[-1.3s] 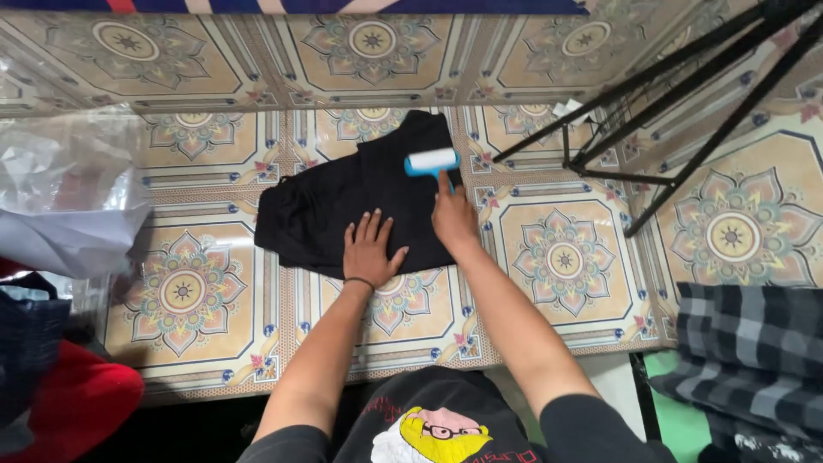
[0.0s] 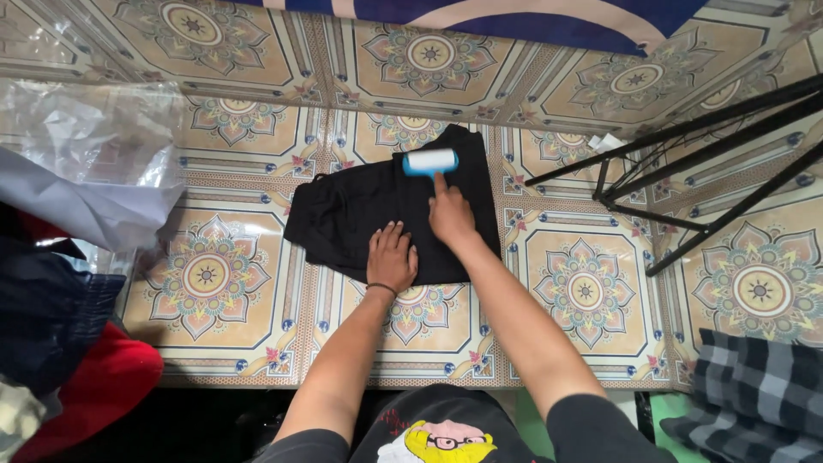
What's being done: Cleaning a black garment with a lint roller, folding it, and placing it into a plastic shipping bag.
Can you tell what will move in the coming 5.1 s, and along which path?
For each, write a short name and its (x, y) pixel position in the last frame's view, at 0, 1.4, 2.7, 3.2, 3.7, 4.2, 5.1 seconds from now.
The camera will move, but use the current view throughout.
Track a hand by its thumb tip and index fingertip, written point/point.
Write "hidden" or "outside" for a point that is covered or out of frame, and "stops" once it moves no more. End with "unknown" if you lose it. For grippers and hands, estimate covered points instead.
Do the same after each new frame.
blue and white lint roller: (432, 165) (467, 268) (454, 238) (498, 258) (463, 252) (420, 256) (458, 198)
left hand: (414, 247)/(409, 234) (476, 332)/(470, 225) (456, 273)/(419, 189) (421, 286)/(410, 249) (410, 273)/(405, 253) (393, 262)/(397, 248) (416, 268)/(400, 245)
right hand: (433, 201)/(439, 177) (475, 286)/(469, 264) (477, 250)/(472, 242) (513, 266)/(518, 258) (483, 256)/(482, 250) (438, 264)/(436, 253) (462, 211)/(474, 213)

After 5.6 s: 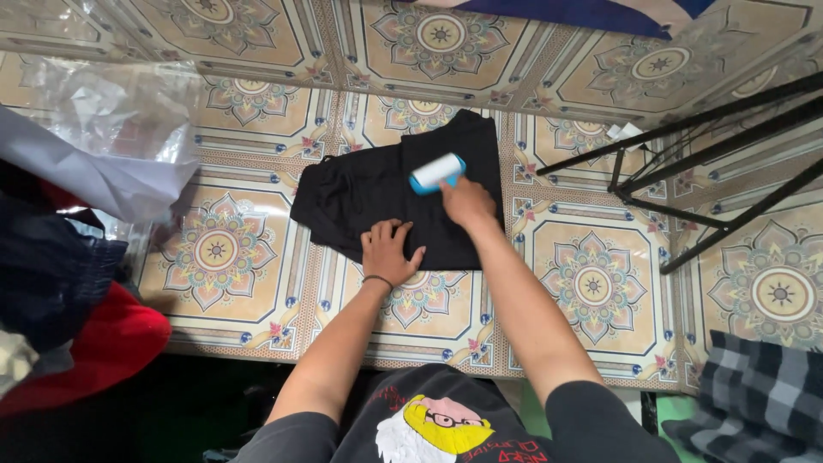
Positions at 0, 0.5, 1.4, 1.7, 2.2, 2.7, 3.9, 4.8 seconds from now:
black garment: (401, 197) (401, 197) (401, 197) (401, 197) (401, 197) (401, 197) (384, 178) (432, 212)
blue and white lint roller: (440, 176) (446, 155) (479, 117) (472, 113) (480, 183) (577, 214) (577, 226) (577, 226)
left hand: (421, 250)/(410, 226) (422, 248)/(409, 225) (421, 245)/(411, 225) (421, 244)/(410, 226) (421, 242)/(412, 224) (427, 243)/(425, 228) (365, 172)/(367, 167) (435, 279)/(436, 286)
right hand: (443, 185)/(457, 190) (455, 171)/(465, 164) (483, 141)/(490, 132) (466, 128)/(476, 121) (482, 214)/(492, 200) (566, 241)/(581, 232) (355, 238)/(359, 214) (484, 207)/(507, 187)

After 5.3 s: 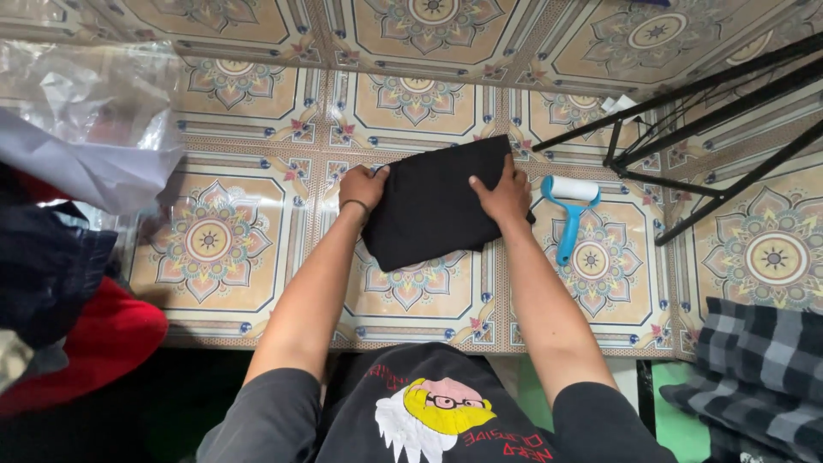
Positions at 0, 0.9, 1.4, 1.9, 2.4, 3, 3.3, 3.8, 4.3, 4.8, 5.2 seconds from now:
black garment: (435, 203) (422, 205) (424, 213) (419, 212) (421, 208) (426, 198) (424, 198) (419, 193) (425, 164) stops
left hand: (388, 170)/(375, 177) (388, 145)/(373, 152) (368, 151)/(368, 157) (373, 148)/(358, 159) (353, 146)/(356, 143) (360, 157)/(366, 158) (372, 163)/(367, 162) (356, 153)/(354, 159) (426, 246)/(430, 201) (433, 214)/(433, 176) (436, 212)/(449, 185)
right hand: (474, 178)/(509, 157) (455, 161)/(470, 143) (453, 170)/(459, 172) (466, 161)/(473, 168) (484, 157)/(497, 163) (501, 167)/(513, 157) (493, 178)/(503, 168) (496, 163)/(500, 167) (432, 209)/(443, 183) (490, 220)/(501, 196) (563, 229)/(580, 217)

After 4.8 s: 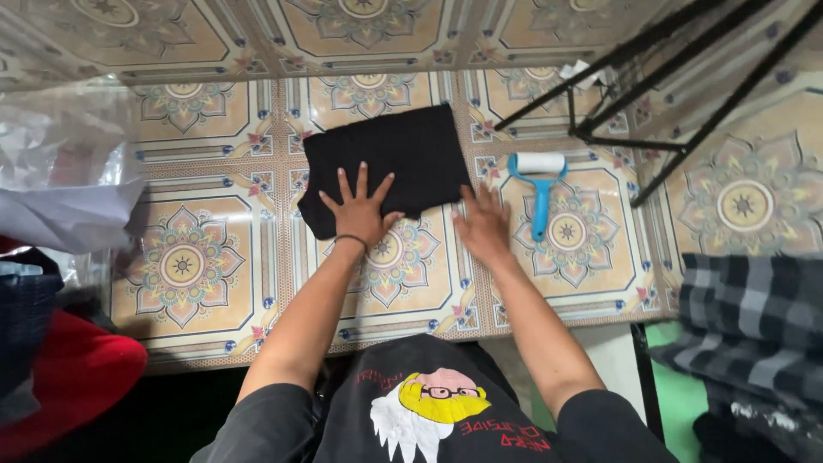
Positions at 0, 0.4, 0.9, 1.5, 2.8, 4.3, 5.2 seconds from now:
blue and white lint roller: (540, 180) (537, 173) (448, 171) (416, 103) (379, 118) (376, 182) (435, 188)
left hand: (397, 215)/(391, 177) (401, 213)/(409, 184) (398, 197)/(386, 164) (400, 197)/(379, 161) (327, 207)/(320, 193) (317, 213)/(309, 197) (349, 196)/(338, 182)
right hand: (455, 213)/(463, 187) (529, 211)/(544, 197) (461, 196)/(469, 177) (424, 129)/(435, 110) (389, 140)/(397, 120) (404, 186)/(390, 171) (469, 212)/(462, 189)

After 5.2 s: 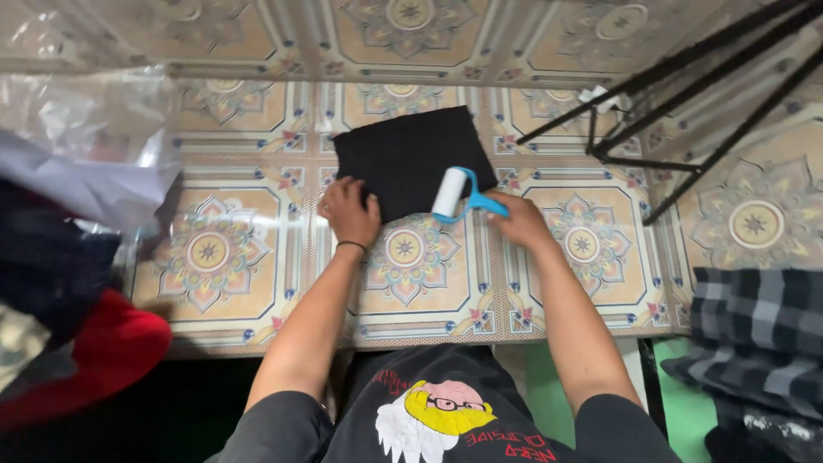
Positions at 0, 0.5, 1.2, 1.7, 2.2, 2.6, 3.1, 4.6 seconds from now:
black garment: (411, 161) (411, 161) (390, 165) (395, 146) (401, 186) (398, 160) stops
blue and white lint roller: (459, 195) (538, 198) (538, 198) (538, 198) (538, 198) (538, 198) (534, 203) (453, 163)
left hand: (374, 198)/(364, 184) (417, 206)/(415, 194) (404, 180)/(407, 196) (332, 150)/(381, 153) (350, 199)/(314, 179) (408, 217)/(392, 186) (403, 180)/(377, 162) (411, 199)/(396, 170)
right hand: (492, 221)/(485, 198) (499, 220)/(530, 196) (391, 145)/(381, 115) (416, 181)/(399, 169) (425, 211)/(426, 182) (432, 195)/(442, 168) (516, 217)/(552, 195) (463, 191)/(469, 172)

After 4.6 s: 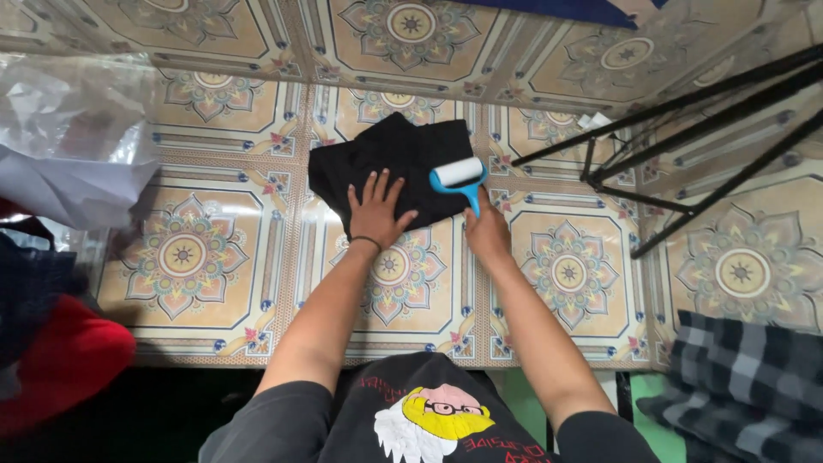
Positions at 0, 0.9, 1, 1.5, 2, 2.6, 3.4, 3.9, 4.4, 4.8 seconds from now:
blue and white lint roller: (460, 180) (391, 157) (393, 171) (350, 165) (308, 158) (393, 192) (584, 247) (620, 266) (631, 266) (631, 266)
left hand: (415, 213)/(401, 182) (368, 230)/(362, 215) (366, 230)/(362, 216) (365, 228)/(364, 218) (361, 226)/(359, 221) (361, 224)/(355, 221) (531, 286)/(537, 276) (566, 320)/(575, 307) (478, 256)/(479, 240) (375, 213)/(376, 208)
right hand: (469, 210)/(476, 190) (406, 176)/(408, 161) (412, 181)/(413, 171) (369, 163)/(367, 153) (336, 166)/(323, 149) (421, 209)/(411, 190) (581, 276)/(595, 265) (611, 298)/(637, 286) (501, 240)/(515, 217) (403, 180)/(409, 146)

